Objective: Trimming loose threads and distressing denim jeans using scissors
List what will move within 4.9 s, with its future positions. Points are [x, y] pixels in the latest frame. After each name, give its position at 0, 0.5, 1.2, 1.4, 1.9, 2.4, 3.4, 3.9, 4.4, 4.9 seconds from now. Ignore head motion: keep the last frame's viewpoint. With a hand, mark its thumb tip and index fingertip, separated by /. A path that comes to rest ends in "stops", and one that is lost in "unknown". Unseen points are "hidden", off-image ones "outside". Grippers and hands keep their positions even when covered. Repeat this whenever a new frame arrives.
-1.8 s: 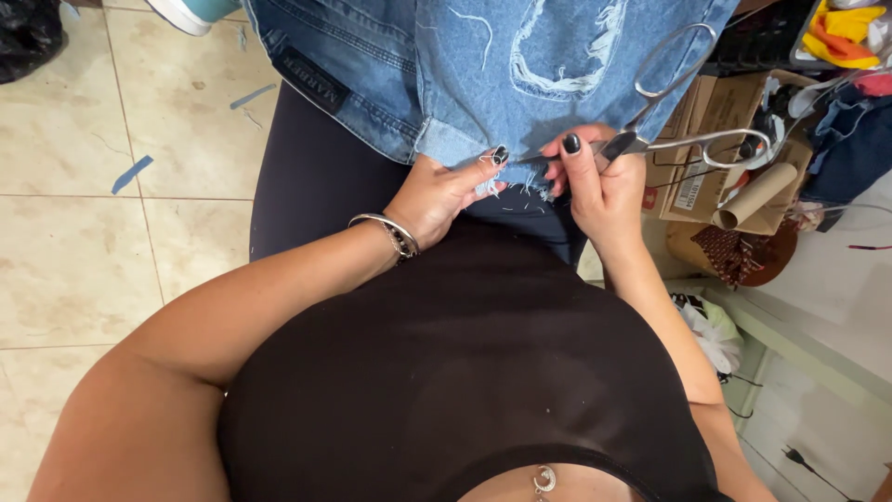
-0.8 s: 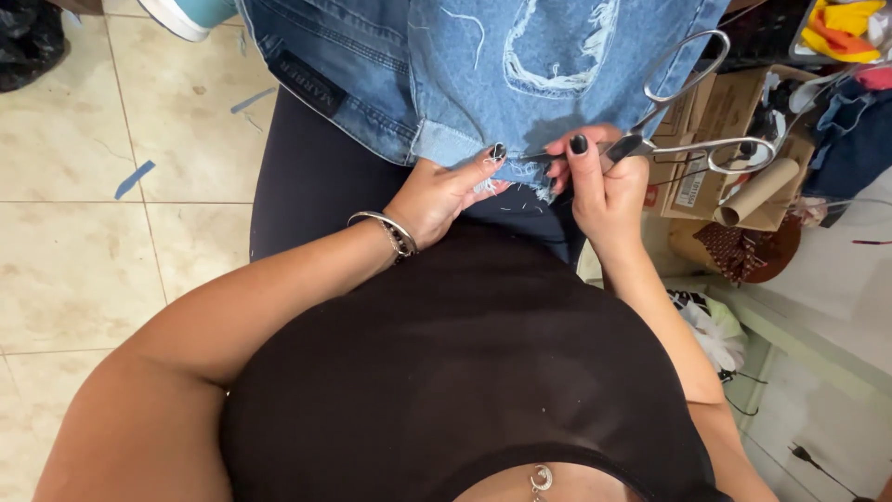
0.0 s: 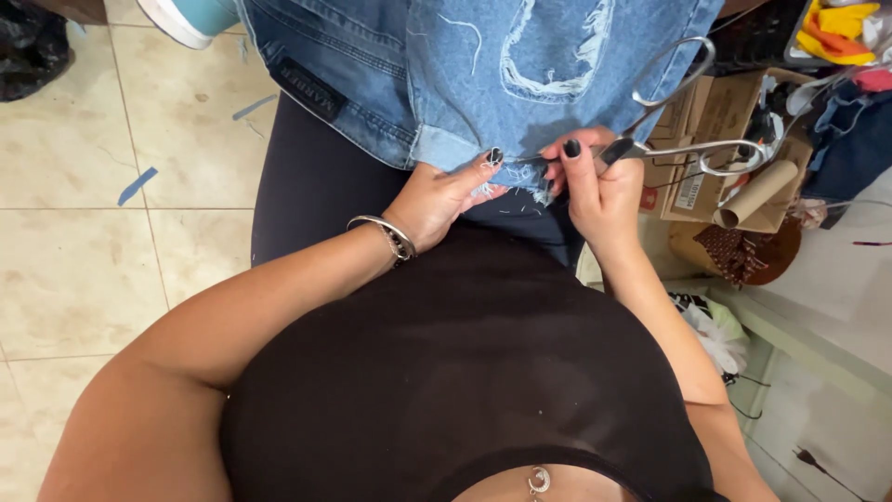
large metal scissors: [626, 146] [636, 143] [623, 159] [628, 152] [588, 161] [605, 148] [626, 144] [588, 150] [617, 155] [636, 149]
right hand: [567, 137]/[546, 154] [578, 136]/[553, 157] [569, 159]/[556, 186] [575, 147]/[559, 169] [547, 160]/[540, 180] [552, 146]/[537, 164] [571, 139]/[547, 157] [542, 155]/[531, 179] [566, 142]/[541, 157] [577, 149]/[549, 169]

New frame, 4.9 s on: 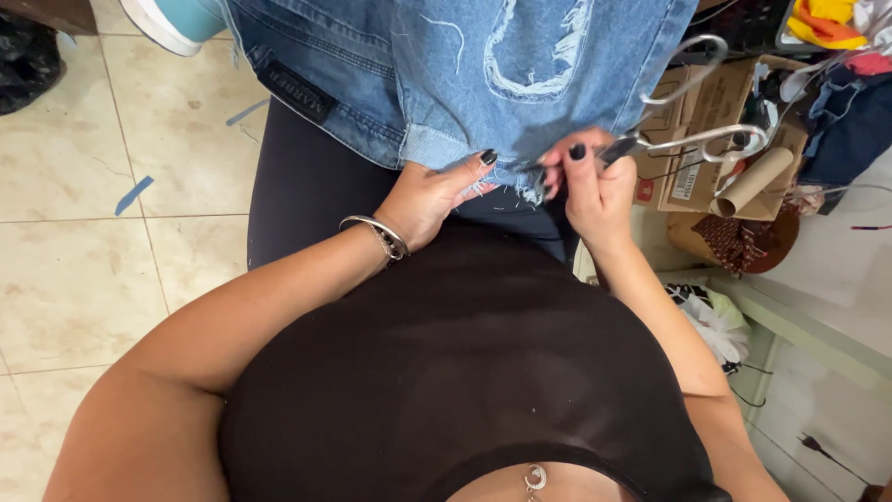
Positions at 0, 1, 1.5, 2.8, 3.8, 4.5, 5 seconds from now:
large metal scissors: [629, 142] [576, 142] [622, 140] [607, 151] [727, 166] [730, 80] [644, 124]
left hand: [497, 153]/[489, 136] [503, 159]/[494, 140] [497, 159]/[492, 140] [492, 172]/[482, 153] [494, 207]/[491, 207] [600, 250]/[617, 60] [522, 178]/[532, 200]
right hand: [570, 145]/[543, 165] [533, 144]/[523, 167] [568, 138]/[543, 155] [554, 167]/[541, 194] [661, 170]/[624, 188] [650, 186]/[644, 164] [654, 183]/[666, 179]

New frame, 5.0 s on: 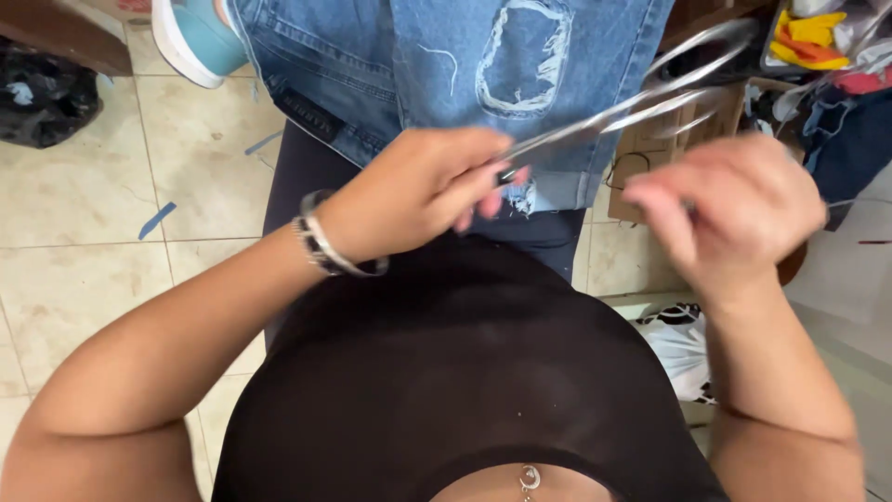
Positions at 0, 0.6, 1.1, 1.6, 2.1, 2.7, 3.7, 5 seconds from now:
blue distressed denim shorts: [443, 67] [443, 67] [432, 83] [433, 84] [440, 90] [445, 87] [451, 79] outside
large metal scissors: [606, 120] [539, 259] [595, 246] [576, 233] [621, 236] [556, 229] [645, 216] [601, 127]
left hand: [501, 172]/[512, 194] [494, 264]/[478, 284] [453, 196]/[448, 206] [471, 213]/[455, 211] [487, 201]/[493, 192] [488, 232]/[487, 215] [498, 217]/[491, 220] [449, 90]/[455, 54]
right hand: [621, 175]/[633, 171] [579, 267]/[560, 242] [626, 301]/[649, 277] [617, 287]/[637, 261] [659, 296]/[666, 274] [590, 275]/[611, 257] [673, 273]/[651, 264] [566, 167]/[599, 146]

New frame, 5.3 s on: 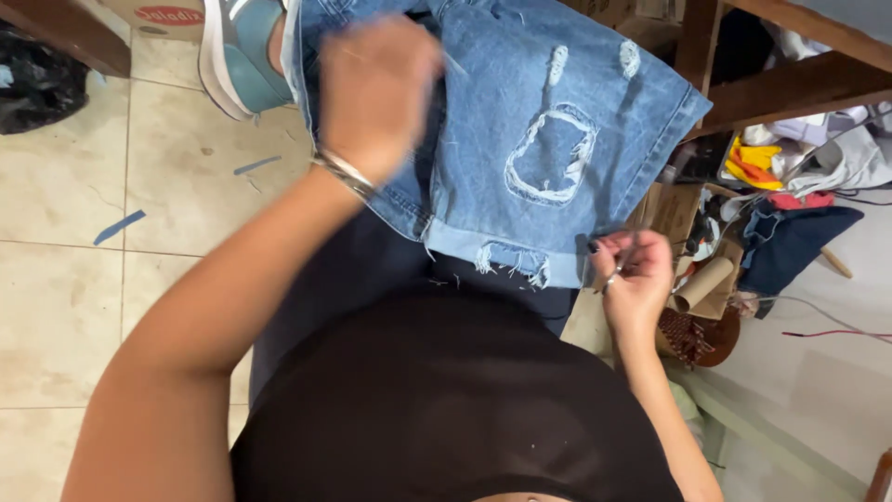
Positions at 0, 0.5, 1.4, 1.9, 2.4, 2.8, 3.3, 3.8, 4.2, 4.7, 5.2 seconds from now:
blue distressed denim shorts: [481, 112] [474, 114] [478, 112] [478, 98] [476, 101] [472, 108] [472, 124] [474, 138] [475, 137] [488, 120] [471, 116]
large metal scissors: [627, 251] [593, 128] [612, 135] [721, 121] [725, 108] [738, 130] [671, 219] [652, 272] [638, 265] [653, 259] [690, 166]
left hand: [410, 70]/[423, 57] [487, 206]/[497, 189] [527, 218]/[533, 191] [538, 148]/[556, 122] [441, 103]/[436, 123] [441, 131]/[446, 155] [461, 251]/[454, 205] [455, 272]/[428, 266] [522, 306]/[556, 292] [505, 288]/[519, 282] [443, 196]/[445, 185]
right hand: [594, 245]/[622, 240] [564, 168]/[594, 155] [578, 175]/[611, 161] [640, 124]/[694, 131] [673, 118]/[693, 129] [664, 147]/[681, 157] [614, 231]/[635, 247] [581, 266]/[622, 269] [586, 273]/[616, 272] [602, 274]/[628, 272] [625, 197]/[650, 205]

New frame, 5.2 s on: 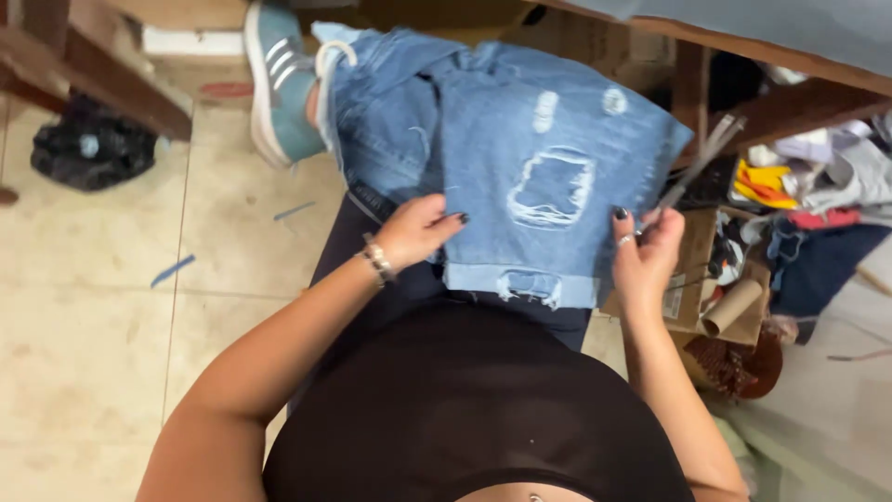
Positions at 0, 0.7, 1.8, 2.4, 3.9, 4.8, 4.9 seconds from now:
blue distressed denim shorts: [481, 151] [498, 148] [500, 169] [549, 169] [525, 181] [523, 165] [520, 166]
large metal scissors: [683, 181] [774, 203] hidden hidden hidden hidden hidden
left hand: [459, 220]/[460, 212] [349, 118]/[355, 122] [460, 158]/[468, 81] [642, 409]/[668, 390] [309, 178]/[330, 160] [347, 76]/[329, 88] [350, 88]/[334, 99]
right hand: [626, 214]/[651, 220] [720, 202]/[762, 170] [593, 121]/[531, 133] [669, 88]/[663, 64] [630, 359]/[627, 360] [755, 188]/[679, 166] [743, 214]/[668, 198]

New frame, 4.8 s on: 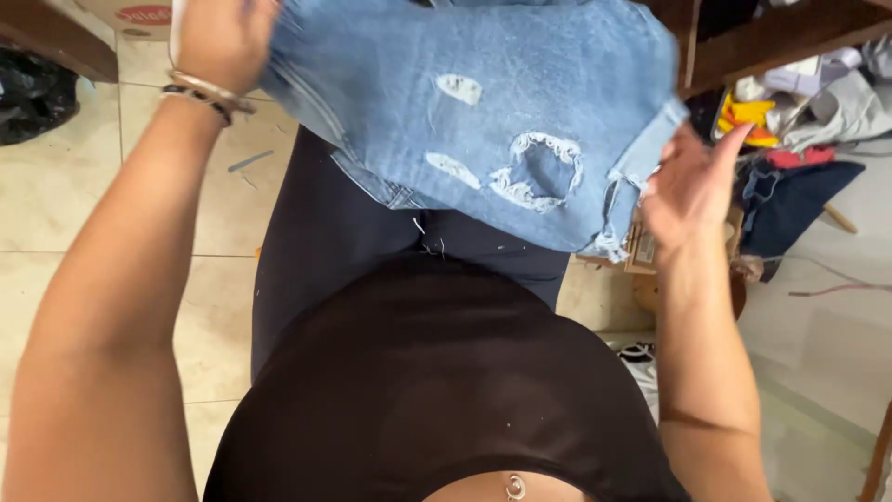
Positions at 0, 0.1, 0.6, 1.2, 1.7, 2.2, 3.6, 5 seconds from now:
blue distressed denim shorts: [495, 105] [493, 107] [482, 140] [451, 120] [456, 122] [465, 123] [473, 111] [484, 129]
left hand: outside/[263, 9] [289, 11]/[270, 25] [270, 39]/[249, 53] [446, 213]/[456, 216] [449, 231]/[447, 234] [486, 218]/[493, 206] [493, 167]/[491, 146] [472, 236]/[474, 230]
right hand: [749, 128]/[667, 104] [734, 158]/[652, 141] [587, 250]/[591, 241] [576, 21]/[608, 31] [599, 80]/[587, 71] [514, 170]/[511, 151] [769, 59]/[763, 47] [495, 245]/[493, 236]

